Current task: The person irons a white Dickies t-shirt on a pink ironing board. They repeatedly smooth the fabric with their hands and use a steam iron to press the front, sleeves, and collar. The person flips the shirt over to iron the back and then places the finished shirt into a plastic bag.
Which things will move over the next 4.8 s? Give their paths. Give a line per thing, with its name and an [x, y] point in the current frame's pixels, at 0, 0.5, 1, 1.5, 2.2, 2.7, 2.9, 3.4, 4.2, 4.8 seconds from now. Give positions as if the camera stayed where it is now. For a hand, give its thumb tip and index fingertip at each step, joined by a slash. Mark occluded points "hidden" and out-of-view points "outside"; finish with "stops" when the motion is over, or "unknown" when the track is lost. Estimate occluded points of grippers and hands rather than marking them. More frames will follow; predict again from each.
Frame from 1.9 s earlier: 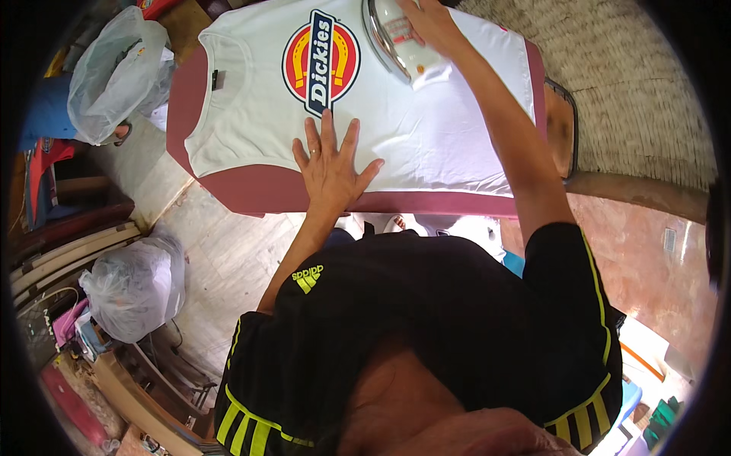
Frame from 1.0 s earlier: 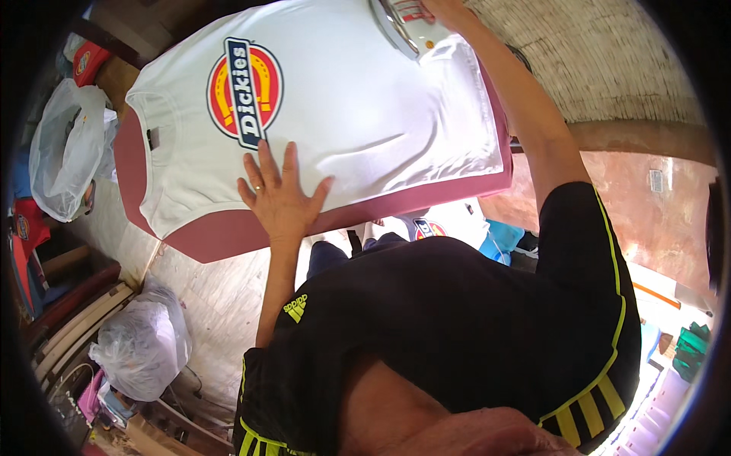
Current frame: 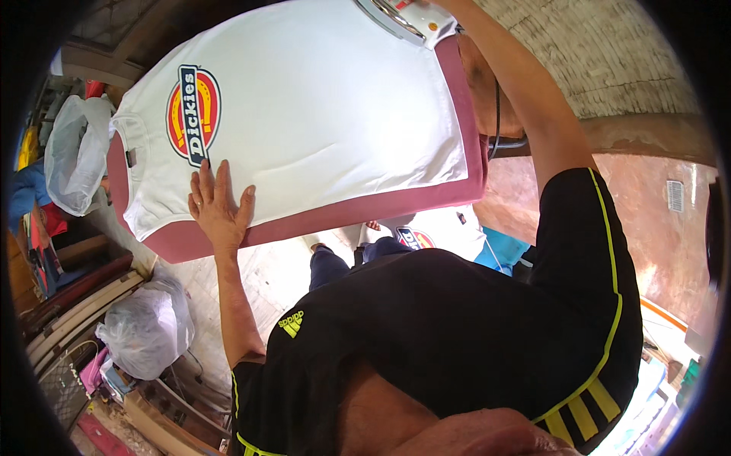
white and chrome clothes iron: [405, 14] [446, 116] [281, 46] [275, 139] [261, 191] [364, 184] [369, 139] [413, 123] [348, 140] [314, 94]
left hand: [252, 187]/[226, 162] [251, 192]/[223, 167] [257, 192]/[227, 166] [232, 205]/[202, 189] [202, 214]/[184, 198] [237, 222]/[237, 216] [234, 218]/[234, 214] [236, 217]/[234, 214] [238, 172]/[215, 152] [269, 196]/[258, 179]
right hand: outside [459, 98]/[462, 90] [245, 17]/[266, 16] [263, 121]/[278, 111] [256, 192]/[262, 165] [384, 180]/[369, 155] [369, 125]/[376, 108] [421, 105]/[426, 88] [343, 121]/[355, 106] [289, 68]/[311, 57]

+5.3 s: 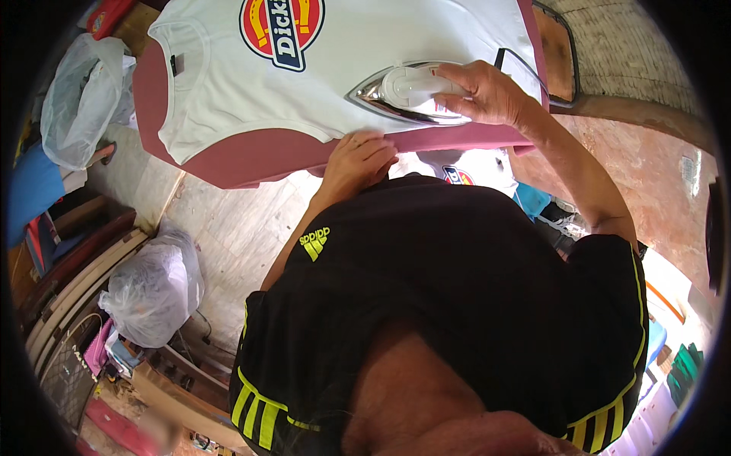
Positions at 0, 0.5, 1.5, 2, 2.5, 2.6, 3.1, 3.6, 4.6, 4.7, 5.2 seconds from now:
white and chrome clothes iron: [413, 92] outside [517, 2] [542, 85] [481, 88] [470, 93] [543, 91] [559, 60] [579, 72] [579, 72] [572, 66]
white sleeveless Dickies t-shirt: [348, 55] [348, 55] [348, 55] [348, 55] [348, 55] [348, 55] [348, 55] [348, 55] [384, 50] [383, 52] [393, 53]
left hand: [390, 159]/[392, 148] [380, 114]/[375, 89] [416, 78]/[403, 30] [403, 87]/[374, 48] [363, 86]/[323, 59] [363, 85]/[323, 58] [352, 86]/[313, 61] [504, 60]/[516, 55] [494, 40]/[499, 27] [466, 50]/[466, 29] [497, 162]/[513, 137]
right hand: [435, 97]/[439, 82] outside outside [552, 73]/[553, 48] [496, 103]/[489, 77] [484, 108]/[477, 83] [560, 83]/[553, 75] [573, 45]/[569, 52] [494, 84]/[486, 68] [496, 90]/[488, 73] [587, 63]/[595, 55]

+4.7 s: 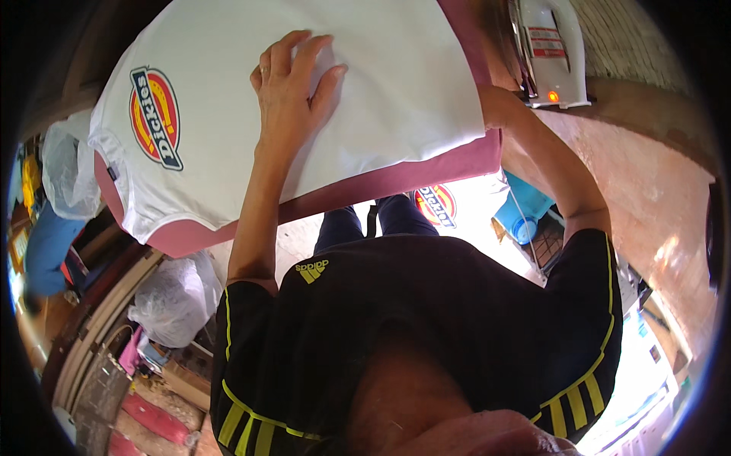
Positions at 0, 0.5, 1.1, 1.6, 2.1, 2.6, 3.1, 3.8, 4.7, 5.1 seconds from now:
white and chrome clothes iron: [548, 51] [542, 40] [561, 65] [214, 269] [149, 258] [133, 258] [167, 248] [143, 254] [129, 264] [131, 262]
white sleeveless Dickies t-shirt: [263, 103] [232, 135] [232, 135] [197, 140] [148, 198] [132, 225] [147, 205] [155, 174] [174, 145] [203, 122]
left hand: [343, 71]/[333, 41] [425, 202]/[441, 170] [165, 203]/[140, 208] [140, 197]/[144, 204] [140, 210]/[148, 212] [149, 241]/[154, 237] [144, 202]/[145, 210] [140, 208]/[142, 212] [142, 222]/[144, 218] [138, 209]/[141, 206]
right hand: [426, 99]/[416, 74] [572, 31]/[585, 15] [582, 33]/[579, 35] [237, 225]/[243, 200] [157, 228]/[168, 207] [135, 239]/[140, 217] [171, 218]/[185, 185] [148, 232]/[158, 204] [139, 243]/[145, 218] [141, 240]/[152, 215]

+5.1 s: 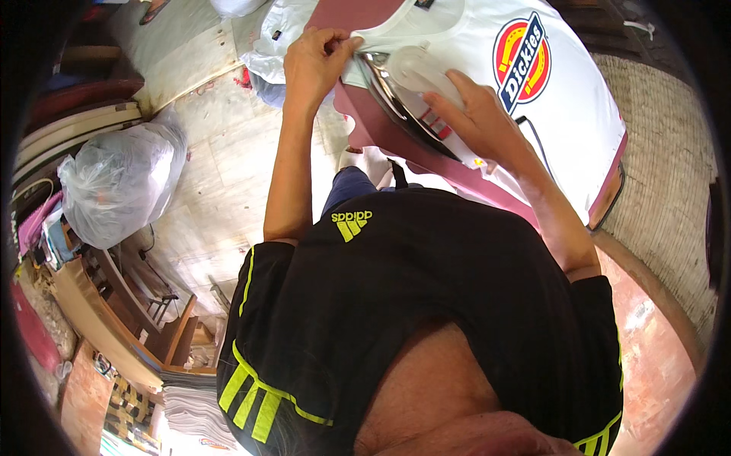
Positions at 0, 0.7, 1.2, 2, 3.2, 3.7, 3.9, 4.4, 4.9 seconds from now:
white and chrome clothes iron: [423, 103] [437, 107] [409, 71] [501, 157] [593, 183] [608, 206] [604, 200] [610, 213] [610, 213]
white sleeveless Dickies t-shirt: [537, 114] [540, 118] [526, 113] [526, 113] [526, 113] [526, 113] [526, 113] [516, 106] [522, 94]
left hand: [357, 39]/[343, 38] [345, 29]/[334, 39] [338, 33]/[322, 45] [459, 82]/[468, 63] [485, 144]/[496, 117] [470, 131]/[475, 103] [467, 132]/[470, 106] [399, 99]/[406, 78] [357, 60]/[382, 54]
right hand: [426, 95]/[435, 87] [449, 98]/[458, 93] [415, 59]/[429, 53] [523, 162]/[523, 160] [611, 183]/[607, 177] [626, 201]/[619, 204] [621, 198]/[615, 201] [555, 217]/[571, 206] [574, 218]/[576, 210]

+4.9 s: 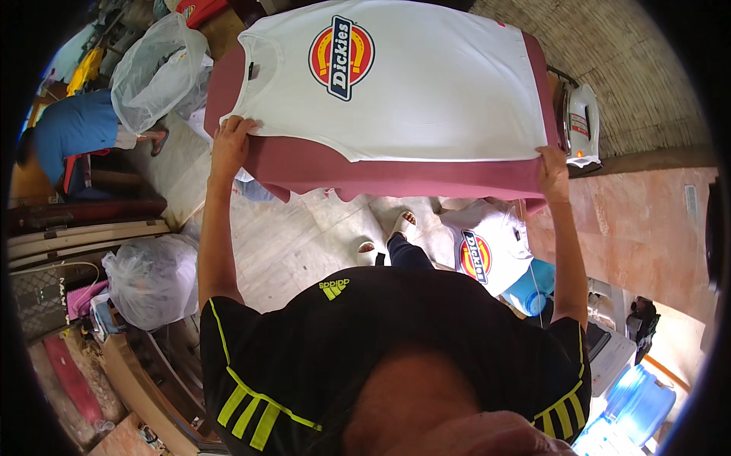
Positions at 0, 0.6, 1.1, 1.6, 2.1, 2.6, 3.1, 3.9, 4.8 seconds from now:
white and chrome clothes iron: [580, 125] [580, 125] [580, 125] [580, 125] [580, 125] [580, 125] [580, 125] [580, 125] [573, 140]
white sleeveless Dickies t-shirt: [388, 82] [392, 130] [390, 124] [394, 119] [384, 104] [385, 107] [396, 107] [409, 110] [436, 121]
left hand: [243, 135]/[253, 123] [241, 205]/[248, 190] [254, 76]/[246, 65] [356, 44]/[349, 37] [328, 58]/[315, 52] [241, 75]/[236, 73] [364, 41]/[368, 32] [362, 30]/[359, 28] unknown
right hand: [544, 160]/[538, 150] [558, 223]/[554, 211] [452, 71]/[447, 60] [372, 37]/[365, 28] [377, 39]/[379, 37] [364, 29]/[358, 29] [412, 24]/[414, 16] [542, 62]/[544, 64] [582, 116]/[582, 121]

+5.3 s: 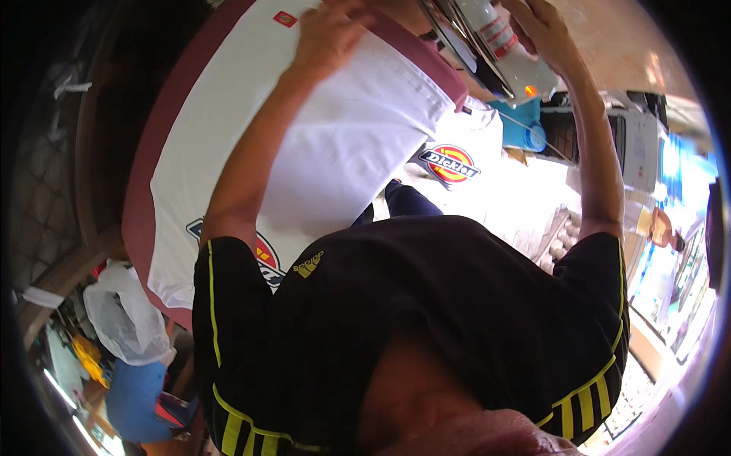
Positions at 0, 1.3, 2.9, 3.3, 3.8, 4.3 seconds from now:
white and chrome clothes iron: [497, 43] [493, 202] [349, 34] [324, 27] [300, 9] [296, 32]
white sleeveless Dickies t-shirt: [291, 154] [291, 154] [293, 156] [289, 148] [284, 157] [278, 166]
left hand: [363, 34]/[372, 20] [431, 92]/[431, 84] [250, 6]/[243, 10] [254, 5]/[248, 10] [205, 71]/[197, 86] [197, 76]/[190, 88]
right hand: [502, 6]/[503, 8] [508, 200]/[509, 201] outside [324, 2]/outside outside [267, 6]/outside

